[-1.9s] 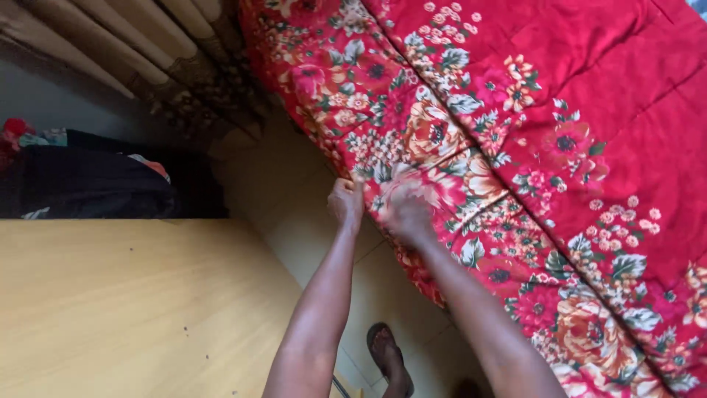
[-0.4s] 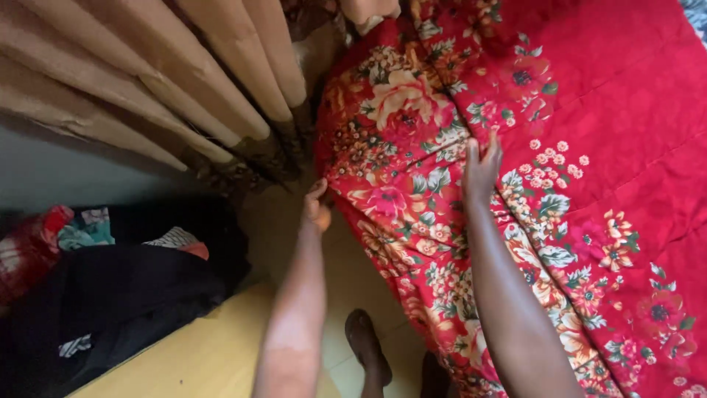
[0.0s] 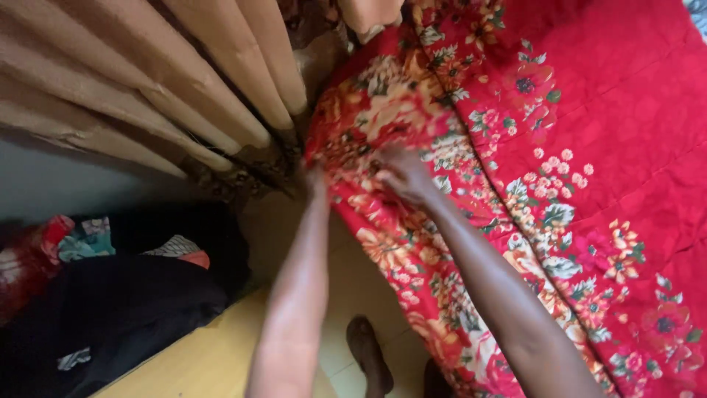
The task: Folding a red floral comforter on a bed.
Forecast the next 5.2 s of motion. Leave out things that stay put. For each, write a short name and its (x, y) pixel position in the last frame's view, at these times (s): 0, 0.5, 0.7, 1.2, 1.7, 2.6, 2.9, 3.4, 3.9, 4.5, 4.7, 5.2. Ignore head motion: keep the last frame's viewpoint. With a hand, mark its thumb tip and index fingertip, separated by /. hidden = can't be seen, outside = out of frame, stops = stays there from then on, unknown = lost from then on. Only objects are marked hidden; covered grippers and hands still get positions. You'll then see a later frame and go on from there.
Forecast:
red floral comforter: (541, 221) (537, 240) (536, 235) (574, 282) (576, 317) (678, 350) (700, 376) outside outside outside outside outside
left hand: (322, 156)/(311, 159) (358, 133)/(344, 119) (372, 157)/(358, 128) (480, 227)/(468, 195) (457, 217)/(427, 200) (652, 324)/(636, 285) (661, 334)/(642, 293) (684, 379)/(663, 339) outside outside outside outside
right hand: (386, 166)/(388, 142) (337, 202)/(337, 181) (475, 180)/(484, 168) (447, 304)/(456, 265) outside outside outside outside outside outside outside outside

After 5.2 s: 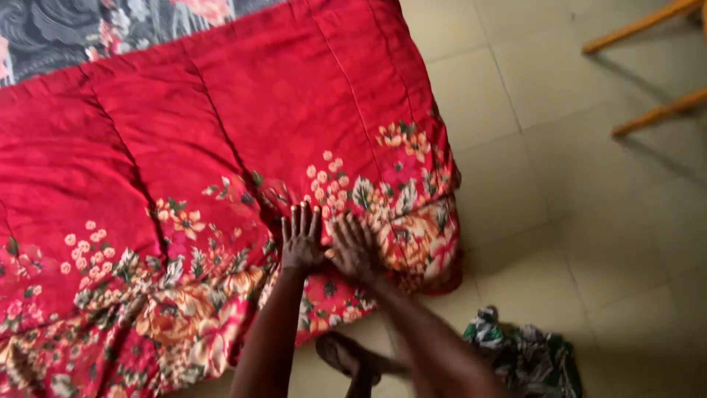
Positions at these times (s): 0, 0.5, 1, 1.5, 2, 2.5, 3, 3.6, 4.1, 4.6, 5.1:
red floral comforter: (210, 199) (236, 206) (197, 237) (203, 250) (201, 262) (191, 256) (183, 252) (180, 249) (175, 238) (184, 224) (186, 223)
left hand: (338, 248)/(316, 209) (408, 259)/(367, 228) (359, 283)/(344, 270) (345, 297)/(294, 302) (284, 285)/(252, 270) (149, 338)/(118, 369) (190, 311)/(154, 303) (260, 304)/(220, 282) (275, 306)/(238, 283) (283, 294)/(245, 274) (287, 300)/(248, 281)
right hand: (331, 249)/(337, 220) (444, 208)/(454, 184) (342, 262)/(340, 229) (400, 258)/(419, 225) (341, 284)/(358, 253) (338, 293)/(353, 262) (340, 289)/(354, 258) (343, 287)/(355, 257) (261, 237)/(260, 197) (340, 157)/(355, 122) (341, 144)/(358, 104)

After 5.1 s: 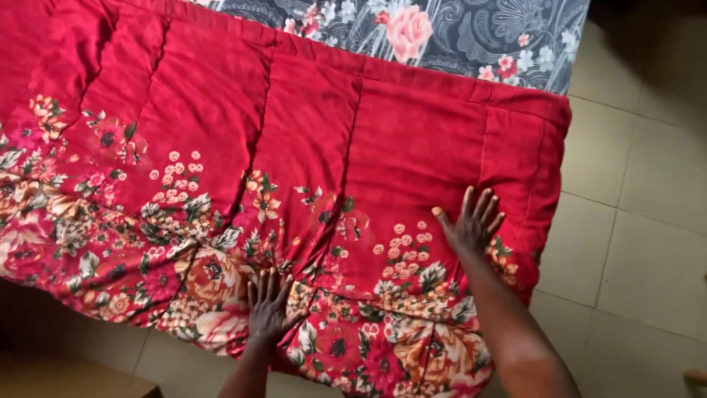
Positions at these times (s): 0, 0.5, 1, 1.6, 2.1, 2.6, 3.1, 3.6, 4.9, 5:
red floral comforter: (271, 193) (285, 169) (306, 145) (260, 216) stops
left hand: (306, 313)/(288, 276) (378, 195)/(346, 179) (420, 140)/(378, 141) (419, 147)/(379, 146) (419, 148)/(379, 147) (419, 148)/(379, 146) (415, 148)/(377, 145) (413, 152)/(374, 151) (451, 314)/(444, 302) (409, 311)/(394, 298)
right hand: (436, 214)/(473, 190) (429, 184)/(455, 157) (492, 45)/(508, 22) (415, 32)/(422, 7) (535, 17)/outside (464, 48)/(479, 20) (505, 48)/(526, 23) (521, 65)/(541, 45) (465, 303)/(491, 279) (428, 332)/(451, 301)

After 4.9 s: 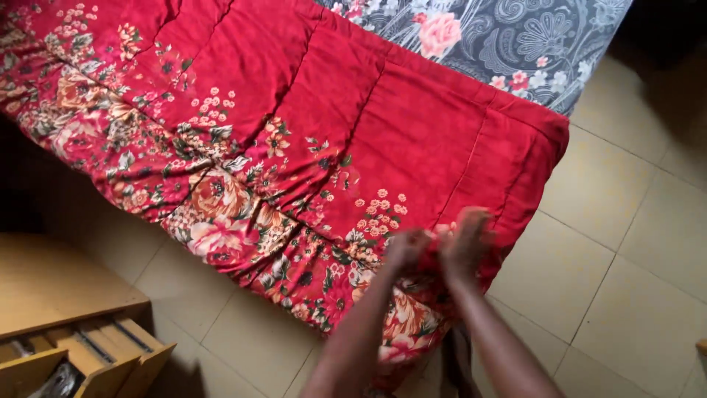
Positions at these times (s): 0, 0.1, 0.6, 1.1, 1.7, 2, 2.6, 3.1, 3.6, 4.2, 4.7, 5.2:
red floral comforter: (282, 149) (282, 149) (324, 162) (334, 203) (373, 306) (416, 326) (446, 353) (420, 306) (395, 303) (401, 309) (392, 297) (390, 280)
left hand: (433, 237)/(430, 231) (395, 227)/(385, 216) (380, 240)/(344, 217) (430, 319)/(400, 273) (408, 358)/(392, 341) (408, 376)/(375, 374) (411, 387)/(406, 392) (404, 382)/(399, 379) (408, 390)/(400, 385) (392, 364)/(390, 360) (394, 369)/(390, 362) (355, 344)/(356, 337)
right hand: (446, 223)/(477, 208) (406, 241)/(434, 219) (455, 257)/(493, 243) (449, 300)/(478, 287) outside/(422, 379) (435, 392)/(430, 385) outside (407, 354)/(396, 346) outside/(417, 397) (416, 362)/(407, 361) (418, 364)/(412, 360) (400, 349)/(402, 345)

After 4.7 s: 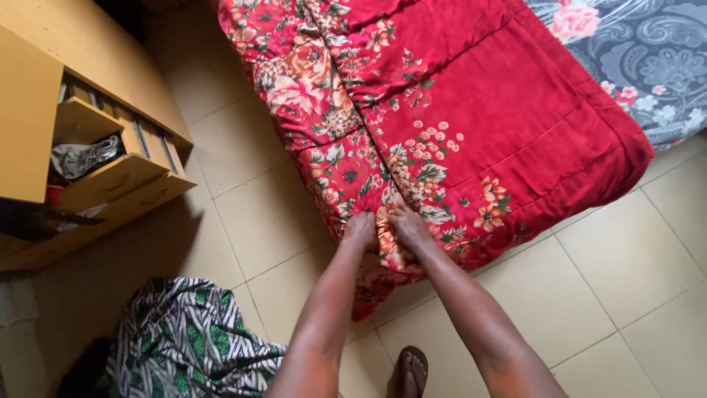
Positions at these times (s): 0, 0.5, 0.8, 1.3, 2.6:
red floral comforter: (420, 99) (422, 100) (416, 93) (398, 88) (371, 10)
left hand: (372, 228)/(372, 224) (352, 194)/(355, 192) (360, 219)/(355, 216) (376, 245)/(373, 223) (421, 229)/(425, 214)
right hand: (395, 228)/(392, 222) (388, 205)/(392, 203) (398, 213)/(395, 210) (397, 244)/(398, 218) (421, 241)/(417, 222)

